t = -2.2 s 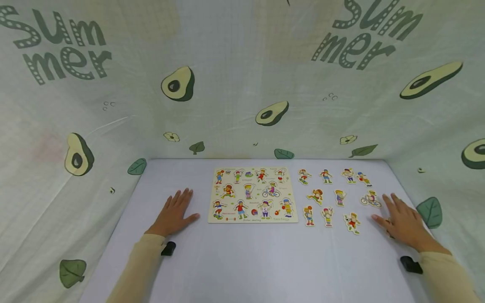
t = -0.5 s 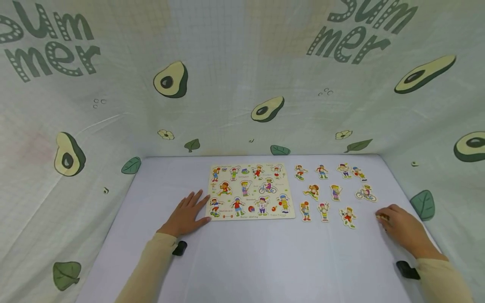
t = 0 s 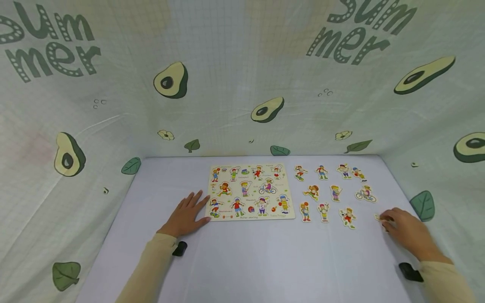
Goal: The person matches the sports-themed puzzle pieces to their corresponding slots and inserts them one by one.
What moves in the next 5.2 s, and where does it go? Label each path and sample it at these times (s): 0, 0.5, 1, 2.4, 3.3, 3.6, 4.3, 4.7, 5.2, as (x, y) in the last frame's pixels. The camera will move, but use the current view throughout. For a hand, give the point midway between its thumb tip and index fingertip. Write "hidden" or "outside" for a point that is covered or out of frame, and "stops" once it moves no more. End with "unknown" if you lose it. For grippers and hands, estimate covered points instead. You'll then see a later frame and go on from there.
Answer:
puzzle piece of child in red top: (383, 221) (380, 221) (372, 214) (332, 195) (299, 181) (293, 178) (284, 173) (279, 172) (276, 172)
right hand: (389, 226) (387, 225) (377, 218) (333, 196) (300, 184) (293, 179) (284, 173) (280, 171) (277, 170)

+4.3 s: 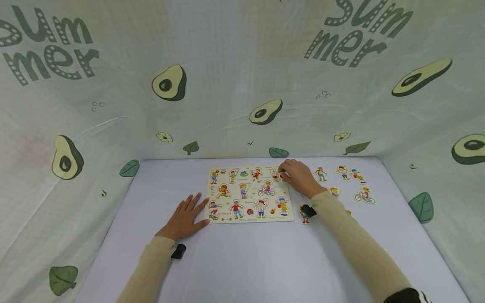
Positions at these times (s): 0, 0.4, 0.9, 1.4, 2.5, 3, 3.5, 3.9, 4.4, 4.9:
right hand: (283, 175) (279, 173) (276, 172) (275, 173) (275, 174) (292, 174) (320, 179) (335, 191) (345, 205) (347, 218)

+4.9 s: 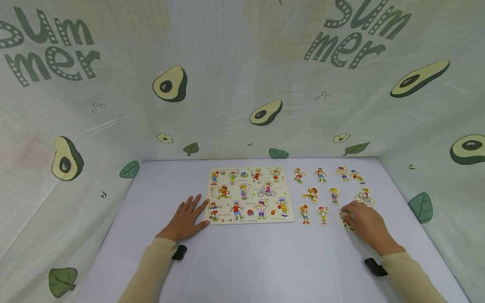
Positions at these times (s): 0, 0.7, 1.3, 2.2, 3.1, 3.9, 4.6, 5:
soccer player puzzle piece: (346, 221) (346, 221) (347, 220) (335, 207) (297, 185) (271, 176) (259, 176) (257, 176)
right hand: (347, 218) (350, 223) (352, 223) (336, 205) (298, 184) (272, 174) (261, 173) (258, 174)

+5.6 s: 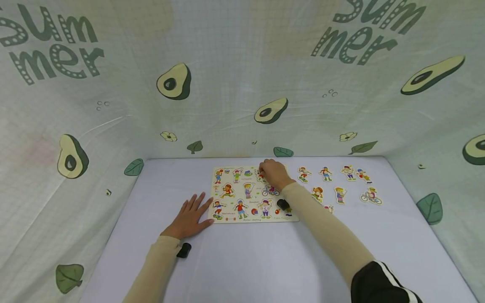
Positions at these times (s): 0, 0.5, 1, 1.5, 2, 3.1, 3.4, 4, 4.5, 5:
puzzle piece of child in green top: (329, 215) (329, 215) (329, 215) (329, 215) (329, 215) (329, 215) (329, 215) (329, 216) (326, 212) (315, 197)
right hand: (262, 174) (261, 174) (261, 173) (278, 176) (305, 188) (334, 218) (334, 219) (332, 218) (329, 213) (318, 198)

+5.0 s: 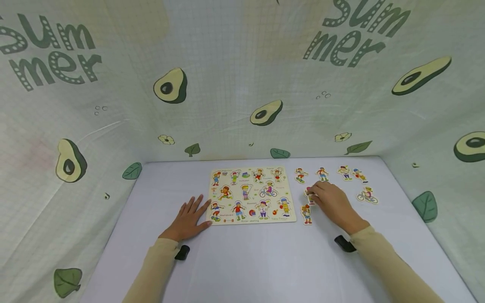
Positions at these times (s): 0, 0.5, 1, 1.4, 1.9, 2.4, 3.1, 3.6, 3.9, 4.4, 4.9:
puzzle piece of child in green top: (311, 197) (293, 187) (279, 182) (266, 180) (250, 178) (241, 178) (236, 177) stops
right hand: (313, 198) (294, 188) (279, 183) (265, 181) (250, 178) (240, 178) (236, 178) stops

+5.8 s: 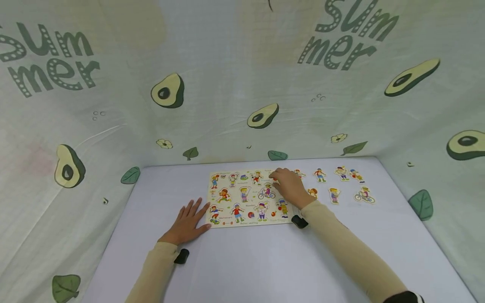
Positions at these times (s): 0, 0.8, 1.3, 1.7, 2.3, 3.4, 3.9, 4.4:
puzzle piece of child in orange top and blue shorts: (304, 211) (304, 211) (305, 215) (305, 215) (301, 210) (270, 191) (244, 185) (228, 184)
right hand: (273, 183) (307, 208) (308, 219) (307, 219) (304, 213) (270, 193) (243, 187) (226, 184)

